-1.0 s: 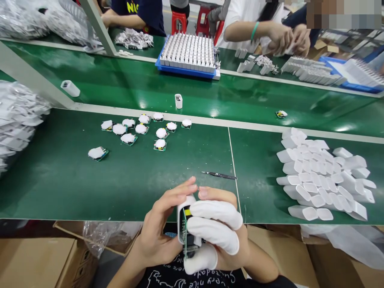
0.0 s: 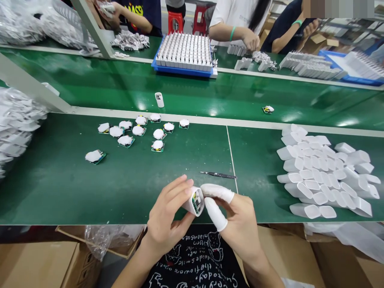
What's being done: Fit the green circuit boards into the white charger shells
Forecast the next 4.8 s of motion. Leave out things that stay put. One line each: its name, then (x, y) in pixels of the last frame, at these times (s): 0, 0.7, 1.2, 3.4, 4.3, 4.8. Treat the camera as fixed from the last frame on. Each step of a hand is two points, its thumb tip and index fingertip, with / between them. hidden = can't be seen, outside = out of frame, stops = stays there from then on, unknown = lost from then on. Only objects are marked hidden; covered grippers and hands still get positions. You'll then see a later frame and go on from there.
white charger shell: (194, 201) (198, 208) (199, 204) (184, 103) stops
green circuit board: (197, 202) (202, 209) (203, 205) (184, 100) stops
white charger shell: hidden hidden hidden hidden (168, 183) (175, 195)
green circuit board: (268, 110) (268, 110) (268, 110) (268, 110) (212, 116) (207, 126)
left hand: (192, 203)/(195, 191) (196, 205)/(203, 193) (198, 202)/(207, 190) unknown
right hand: (207, 201)/(199, 193) (210, 195)/(202, 203) (212, 196)/(202, 203) unknown

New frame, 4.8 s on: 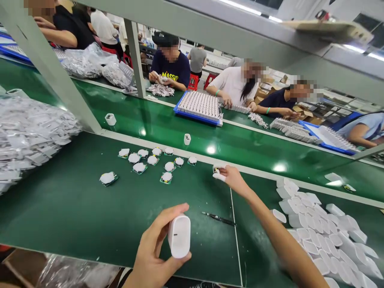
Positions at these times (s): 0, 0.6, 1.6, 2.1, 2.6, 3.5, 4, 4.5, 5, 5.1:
white charger shell: (179, 236) (199, 256) (202, 250) (200, 240) (215, 151) (186, 147) stops
green circuit board: (217, 171) (250, 246) (218, 245) (217, 168) (216, 151) (187, 145) stops
white charger shell: hidden hidden hidden hidden hidden (196, 235) (131, 218) (160, 215) (198, 238) (199, 246)
green circuit board: (166, 178) (166, 178) (166, 178) (166, 178) (166, 178) (166, 178) (175, 183) (184, 184) (222, 230) (220, 254)
left hand: (188, 249)/(180, 216) (203, 272)/(199, 237) (199, 255)/(203, 233) (194, 243)/(207, 235) (191, 210)/(190, 191) (203, 241)/(206, 224) (131, 231)/(130, 200) (170, 222)/(165, 207) (197, 253)/(199, 217) (199, 256)/(202, 225)
right hand: (209, 172)/(210, 169) outside/(215, 261) (203, 259)/(202, 225) (209, 243)/(201, 247) (212, 150)/(214, 149) (204, 231)/(199, 239) (175, 185)/(173, 185) (181, 188)/(180, 181) (227, 241)/(232, 217) (225, 272)/(233, 242)

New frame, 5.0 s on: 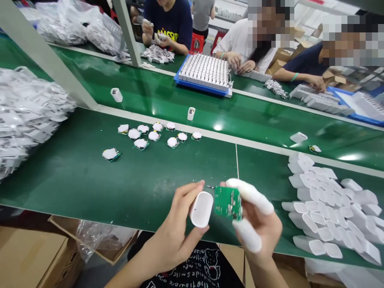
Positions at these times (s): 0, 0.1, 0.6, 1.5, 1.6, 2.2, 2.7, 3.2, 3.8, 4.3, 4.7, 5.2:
white charger shell: (202, 209) (211, 216) (234, 220) (240, 220) (233, 218) (226, 208) (228, 200) (225, 162) (231, 110) stops
green circuit board: (228, 202) (227, 226) (225, 236) (233, 226) (218, 221) (223, 211) (229, 205) (229, 158) (232, 107) stops
white charger shell: hidden hidden hidden hidden hidden hidden hidden hidden hidden (234, 206) (202, 200) (197, 199)
green circuit board: (314, 149) (314, 149) (314, 149) (314, 149) (314, 149) (314, 149) (314, 149) (314, 149) (314, 149) (314, 149) (261, 128) (239, 147)
left hand: (201, 221)/(203, 189) (203, 224)/(206, 197) (205, 230)/(206, 205) (209, 230)/(207, 204) (207, 224)/(205, 203) (202, 208)/(213, 205) (203, 206)/(218, 202) (202, 177)/(214, 161) (207, 191)/(212, 175) (229, 213)/(231, 187) (214, 198)/(213, 188) (203, 209)/(199, 182)
right hand: (233, 213)/(240, 190) (230, 242)/(242, 216) (213, 257)/(217, 236) (202, 255)/(215, 218) (198, 262)/(221, 191) (218, 213)/(209, 213) (217, 201)/(209, 208) (208, 180)/(204, 171) (244, 148)/(247, 147) (244, 213)/(246, 220) (246, 132)/(246, 128) (232, 153)/(234, 150)

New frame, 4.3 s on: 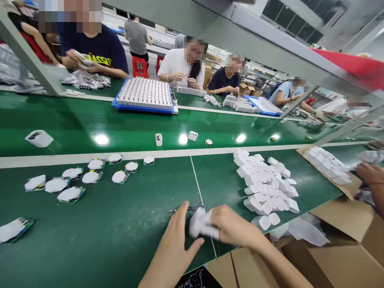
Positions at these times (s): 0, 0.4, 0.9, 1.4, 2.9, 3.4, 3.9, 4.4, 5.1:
white charger shell: (197, 222) (162, 245) (162, 242) (163, 241) (155, 275) (163, 248) (163, 246) (158, 234) (172, 139)
green circuit board: (209, 142) (203, 142) (192, 163) (187, 212) outside (158, 256) (161, 252) (156, 236) (171, 136)
left hand: (193, 233)/(189, 205) (166, 232)/(167, 217) (152, 254)/(143, 223) (134, 263)/(158, 235) outside/(138, 274) (156, 263)/(135, 262) (143, 261)/(139, 258) (137, 236)/(129, 230) (155, 228)/(152, 212)
right hand: (207, 225)/(209, 231) (196, 145)/(195, 140) (189, 167)/(190, 163) (190, 217)/(185, 203) outside (144, 283)/(150, 237) (144, 277)/(146, 249) (137, 250)/(134, 237) (235, 182)/(236, 190)

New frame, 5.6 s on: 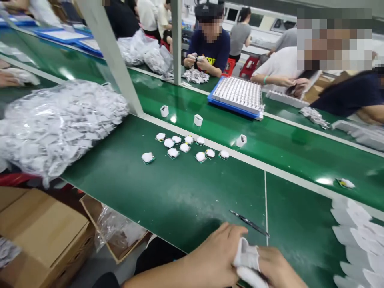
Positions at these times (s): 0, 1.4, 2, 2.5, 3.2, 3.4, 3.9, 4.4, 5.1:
white charger shell: (241, 252) (189, 248) (186, 246) (202, 239) (200, 233) (202, 229) (205, 239) (207, 220) (265, 154)
green circuit board: (173, 153) hidden (211, 271) (214, 245) (209, 240) (208, 231) (213, 242) (211, 223) (267, 152)
left hand: (239, 260)/(244, 232) (225, 267)/(234, 234) (228, 264)/(243, 236) (241, 257)/(248, 237) (231, 245)/(240, 237) (229, 235)/(240, 227) (231, 238)/(248, 233) (231, 227)/(244, 214) (229, 225)/(239, 213)

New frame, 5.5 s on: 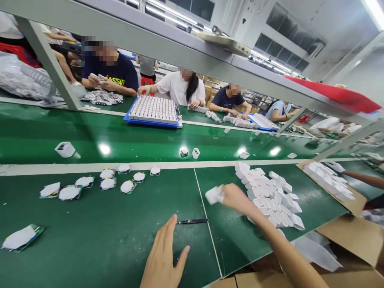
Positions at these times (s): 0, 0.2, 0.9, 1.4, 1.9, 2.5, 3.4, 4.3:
white charger shell: (213, 195) (165, 241) (122, 249) (150, 248) (161, 266) (172, 262) (168, 271) (174, 266)
green circuit board: (184, 151) (184, 151) (175, 180) (174, 191) (182, 272) (193, 275) (172, 287) (171, 275)
left hand: (179, 242)/(179, 217) (161, 240)/(162, 228) (126, 250)/(123, 233) (154, 257)/(148, 229) (184, 269)/(175, 244) (173, 269)/(170, 238) (170, 280)/(168, 246) (170, 273)/(172, 252)
right hand: (215, 199)/(218, 201) (171, 217)/(170, 219) (170, 181)/(172, 177) (171, 193)/(171, 187) (196, 279)/(191, 244) outside/(195, 259) outside/(171, 280) outside/(170, 235)

